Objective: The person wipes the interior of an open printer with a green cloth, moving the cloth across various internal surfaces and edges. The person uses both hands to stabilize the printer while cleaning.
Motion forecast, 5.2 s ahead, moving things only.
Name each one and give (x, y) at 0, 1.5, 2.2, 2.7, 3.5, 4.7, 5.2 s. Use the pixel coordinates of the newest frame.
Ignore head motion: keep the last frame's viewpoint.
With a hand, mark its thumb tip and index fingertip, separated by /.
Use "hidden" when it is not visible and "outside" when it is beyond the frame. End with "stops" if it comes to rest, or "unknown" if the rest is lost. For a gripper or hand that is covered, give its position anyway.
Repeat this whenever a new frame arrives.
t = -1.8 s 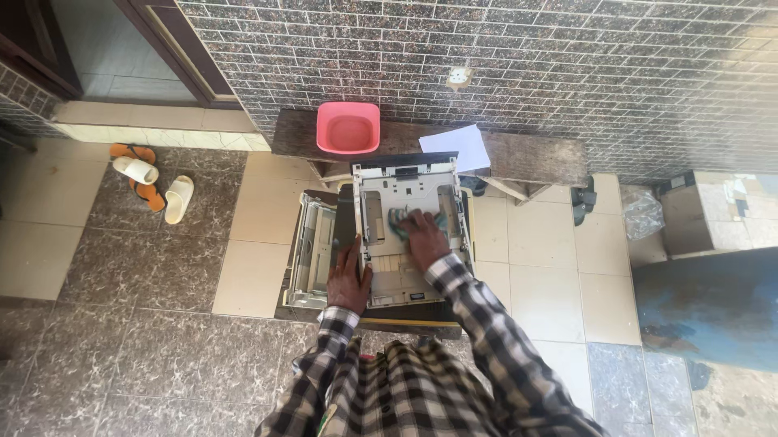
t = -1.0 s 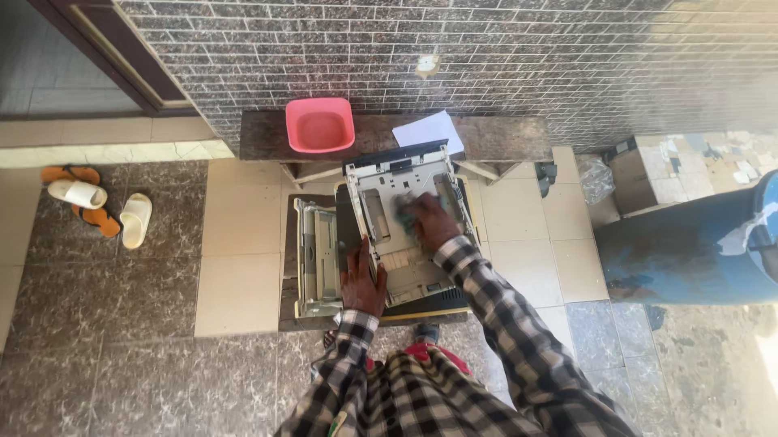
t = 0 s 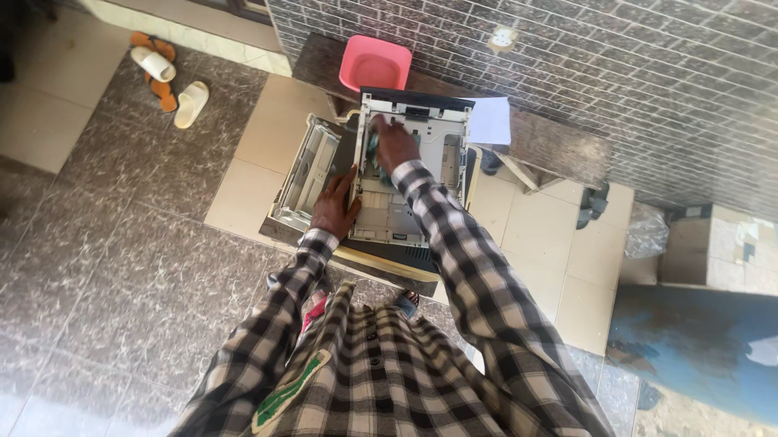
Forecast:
green cloth: (377, 155) (389, 210) (375, 204) (375, 199) (375, 199) (370, 195) (381, 219)
left hand: (358, 200)/(353, 165) (348, 201)/(344, 168) (346, 184)/(343, 163) (438, 160)/(446, 154) (452, 213)/(454, 192) (351, 219)/(345, 184) (353, 226)/(352, 184)
right hand: (385, 155)/(378, 132) (398, 217)/(397, 201) (389, 206)/(402, 194) (440, 199)/(417, 183) (432, 248)/(414, 223) (361, 215)/(371, 196) (379, 228)/(374, 217)

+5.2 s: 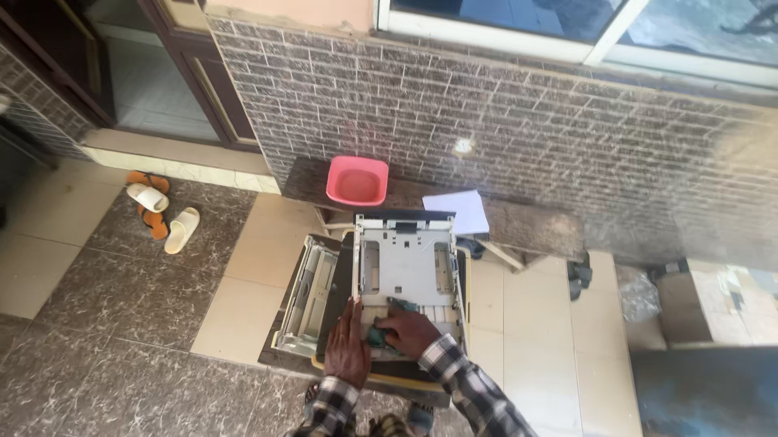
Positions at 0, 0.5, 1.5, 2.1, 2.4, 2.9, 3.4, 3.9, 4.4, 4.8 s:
green cloth: (387, 330) (413, 309) (375, 319) (378, 321) (409, 329) (430, 324) (465, 284) (446, 273) (454, 258) (460, 274)
grey printer paper tray: (406, 285) (433, 277) (417, 288) (413, 289) (413, 282) (426, 281) (413, 278) (401, 279) (408, 283) (418, 279)
left hand: (360, 341)/(355, 299) (386, 327)/(378, 291) (369, 341)/(361, 305) (366, 342)/(357, 303) (365, 335)/(360, 296) (375, 335)/(372, 299) (364, 334)/(358, 298) (358, 337)/(350, 299) (360, 336)/(355, 298) (368, 341)/(364, 299)
right hand: (386, 339)/(380, 327) (395, 324)/(404, 315) (379, 323)/(372, 309) (375, 327)/(374, 314) (408, 334)/(409, 322) (428, 331)/(427, 314) (472, 281)/(472, 276) (458, 274)/(458, 261) (464, 255)/(466, 247) (470, 281)/(473, 270)

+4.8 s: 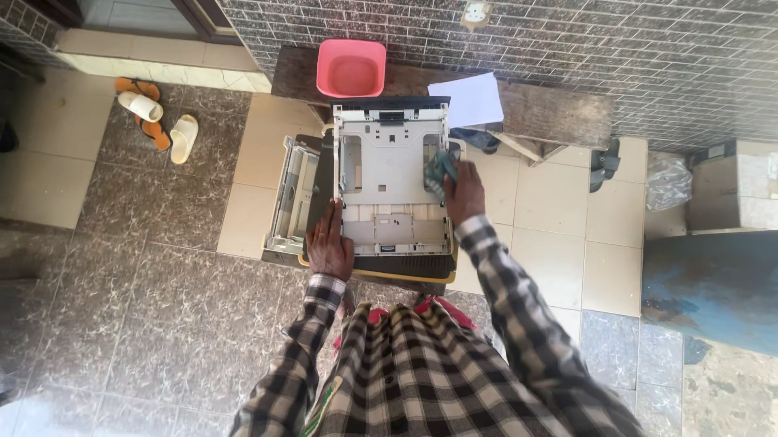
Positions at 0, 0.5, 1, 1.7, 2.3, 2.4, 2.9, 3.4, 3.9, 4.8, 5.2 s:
green cloth: (439, 171) (453, 215) (435, 225) (441, 248) (443, 271) (451, 264) (436, 275) (378, 291) (410, 293) (422, 279) (414, 281)
grey printer paper tray: (391, 178) (401, 179) (393, 177) (401, 184) (404, 184) (406, 186) (412, 186) (386, 186) (392, 200) (405, 194) (402, 192)
left hand: (343, 241)/(335, 201) (348, 241)/(343, 202) (340, 234)/(336, 197) (340, 235)/(336, 199) (342, 240)/(338, 202) (343, 238)/(339, 200) (352, 238)/(343, 203) (390, 266)/(395, 263) (399, 279)/(404, 260) (408, 289)/(416, 258) (406, 289)/(414, 255)
right hand: (450, 178)/(454, 166) (465, 216)/(465, 200) (451, 238)/(454, 212) (444, 261)/(447, 247) (451, 271)/(447, 279) (459, 279)/(452, 257) (451, 283)/(449, 270) (384, 293)/(396, 261) (416, 284)/(425, 284) (422, 270)/(430, 265) (413, 273)/(421, 271)

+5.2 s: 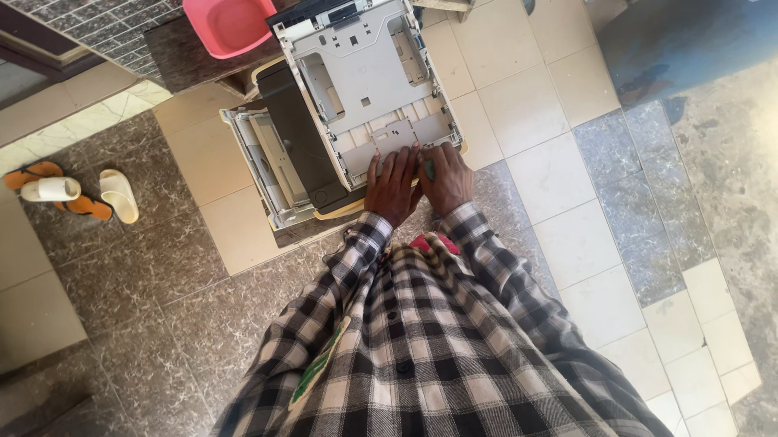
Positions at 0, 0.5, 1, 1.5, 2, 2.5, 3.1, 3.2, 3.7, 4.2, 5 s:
green cloth: (427, 169) (428, 164) (419, 157) (450, 174) (430, 170) (422, 174) (426, 171) (422, 172) (425, 170) (441, 166) (456, 164)
left hand: (423, 182)/(413, 145) (419, 188)/(412, 146) (412, 180)/(406, 142) (414, 173)/(406, 136) (417, 183)/(410, 139) (415, 192)/(410, 144) (411, 194)/(411, 150) (413, 194)/(411, 149) (416, 184)/(411, 145) (416, 174)/(412, 143) (414, 164)/(409, 142)
right hand: (421, 162)/(428, 155) (426, 149)/(437, 145) (417, 149)/(427, 140) (444, 153)/(448, 145) (424, 158)/(428, 150) (421, 158)/(424, 154) (422, 157)/(432, 155) (423, 155)/(427, 152) (423, 160)/(420, 145) (439, 150)/(439, 144) (457, 150)/(461, 142)

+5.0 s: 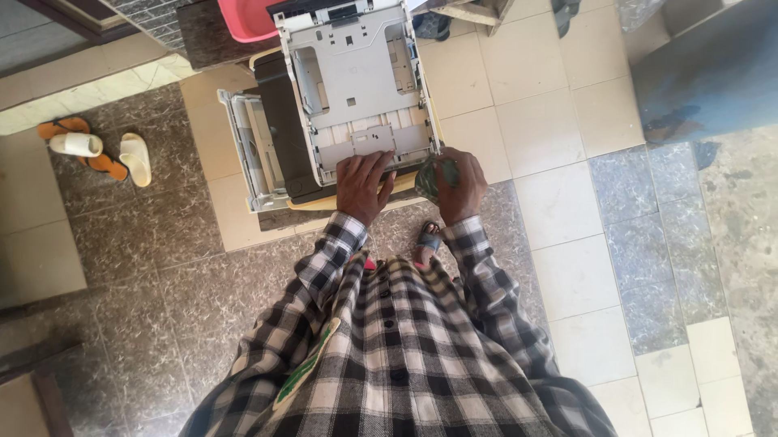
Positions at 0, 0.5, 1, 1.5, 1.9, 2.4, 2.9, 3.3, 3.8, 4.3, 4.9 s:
green cloth: (434, 177) (407, 171) (447, 179) (430, 167) (423, 175) (421, 181) (424, 172) (418, 172) (420, 169) (417, 165) (429, 169)
grey printer paper tray: (357, 90) (351, 89) (351, 92) (353, 94) (348, 91) (344, 90) (345, 93) (339, 94) stops
left hand: (394, 172)/(390, 149) (392, 175)/(389, 151) (392, 173)/(390, 154) (395, 176)/(393, 158) (410, 165)/(405, 150) (415, 163)/(406, 150) (416, 156)/(407, 152) (409, 157)/(404, 152) (407, 157)/(399, 153) (406, 159)/(399, 152) (414, 162)/(404, 151)
right hand: (437, 163)/(442, 155) (413, 156)/(418, 153) (451, 162)/(458, 154) (433, 155)/(441, 150) (426, 162)/(432, 157) (420, 163)/(425, 159) (422, 155)/(427, 153) (419, 159)/(422, 156) (418, 154)/(429, 155) (414, 149)/(424, 146) (430, 151)/(441, 151)

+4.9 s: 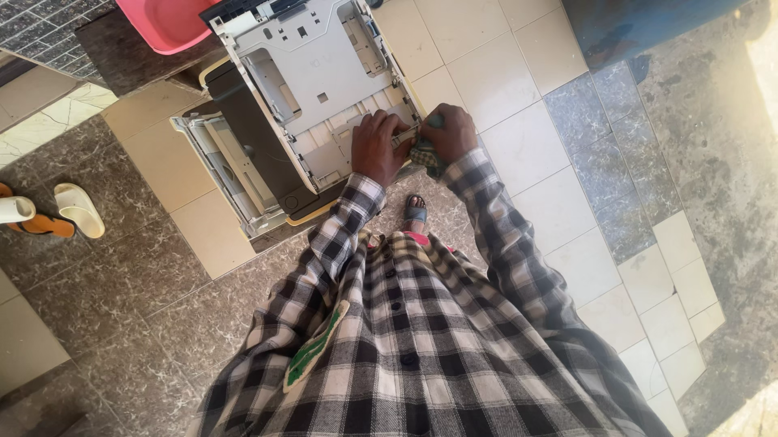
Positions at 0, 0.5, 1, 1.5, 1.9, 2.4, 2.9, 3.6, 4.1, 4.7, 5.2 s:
green cloth: (425, 146) (428, 143) (448, 151) (425, 142) (437, 158) (436, 145) (426, 148) (426, 150) (422, 151) stops
grey printer paper tray: (319, 85) (323, 86) (329, 87) (334, 83) (335, 87) (333, 89) (325, 90) (324, 89) stops
right hand: (424, 127)/(434, 124) (423, 126)/(433, 122) (444, 134)/(453, 120) (416, 137)/(429, 129) (433, 134)/(436, 132) (437, 125)/(443, 127) (419, 139)/(425, 135) (420, 133)/(429, 123) (420, 133)/(427, 132) (417, 127)/(430, 124) (417, 127)/(428, 126)

